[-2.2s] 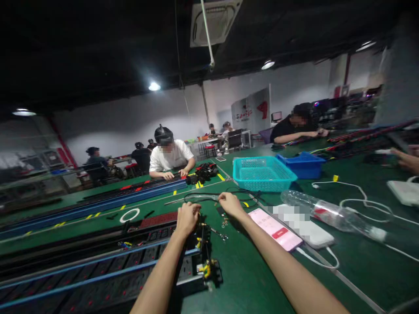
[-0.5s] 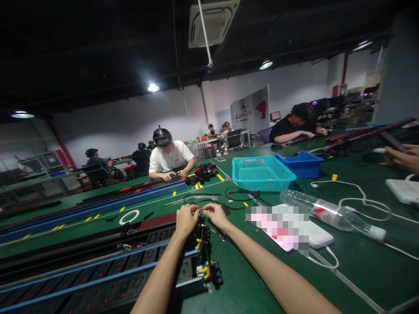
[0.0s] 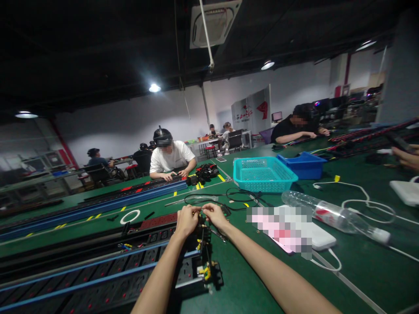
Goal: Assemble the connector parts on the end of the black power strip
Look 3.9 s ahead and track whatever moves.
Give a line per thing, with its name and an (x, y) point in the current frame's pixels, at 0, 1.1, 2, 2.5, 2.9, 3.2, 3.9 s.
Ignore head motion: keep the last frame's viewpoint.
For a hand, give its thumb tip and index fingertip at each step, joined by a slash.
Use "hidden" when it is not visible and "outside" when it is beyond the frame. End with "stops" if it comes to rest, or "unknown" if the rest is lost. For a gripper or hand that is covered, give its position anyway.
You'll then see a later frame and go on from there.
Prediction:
right hand: (202, 211)/(202, 209) (201, 207)/(199, 209) (217, 198)/(215, 200) (231, 209)/(225, 206) (214, 208)/(214, 205) (206, 212)/(206, 209) (202, 217)/(200, 216)

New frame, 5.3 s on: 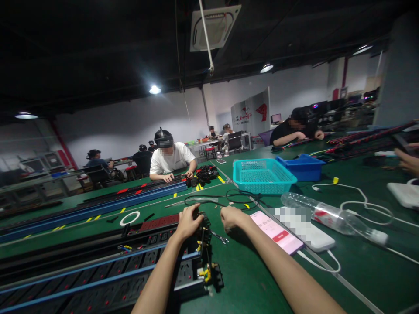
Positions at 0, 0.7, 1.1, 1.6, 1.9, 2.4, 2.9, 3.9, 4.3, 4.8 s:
right hand: (231, 233)/(226, 227) (205, 215)/(202, 214) (202, 213)/(201, 211) (200, 213)/(201, 213) (201, 213)/(201, 214) (201, 214)/(201, 214) (218, 220)/(212, 218) (215, 208)/(215, 212) (206, 209)/(206, 208) (201, 215)/(204, 212)

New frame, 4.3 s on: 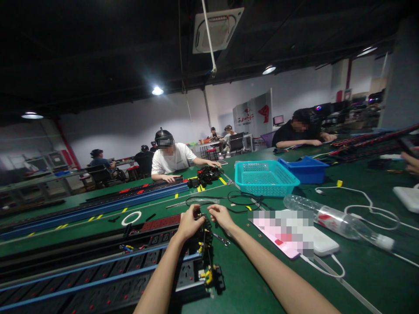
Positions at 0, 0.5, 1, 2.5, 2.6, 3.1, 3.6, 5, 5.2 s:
right hand: (208, 210)/(208, 209) (203, 216)/(205, 213) (203, 214)/(203, 212) (202, 214)/(202, 213) (202, 213)/(201, 213) (203, 209)/(203, 218) stops

